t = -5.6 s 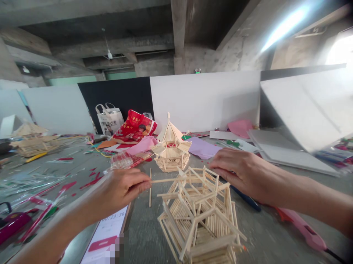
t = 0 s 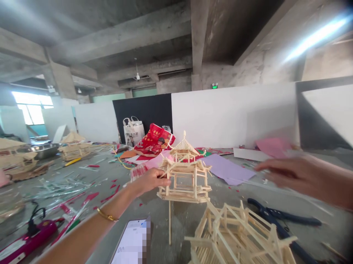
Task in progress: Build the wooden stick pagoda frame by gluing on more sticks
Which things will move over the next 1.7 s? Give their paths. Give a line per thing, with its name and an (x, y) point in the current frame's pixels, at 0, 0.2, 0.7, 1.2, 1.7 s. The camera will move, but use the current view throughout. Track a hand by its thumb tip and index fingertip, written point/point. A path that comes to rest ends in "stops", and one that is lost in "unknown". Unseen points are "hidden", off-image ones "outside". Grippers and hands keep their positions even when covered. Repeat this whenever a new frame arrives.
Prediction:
finished wooden stick pagoda with pointed roof: (185, 175) (183, 175) (182, 178) (179, 179) (181, 177)
thin wooden stick: (176, 164) (173, 166) (180, 175) (178, 179) (177, 176)
left hand: (170, 182)/(162, 185) (171, 182)/(163, 186) (175, 190)/(162, 193) (175, 192)/(161, 195) (175, 188)/(161, 190)
right hand: (255, 171)/(246, 169) (217, 157)/(212, 157) (195, 149)/(194, 149) (195, 156)/(190, 158) (194, 150)/(188, 152)

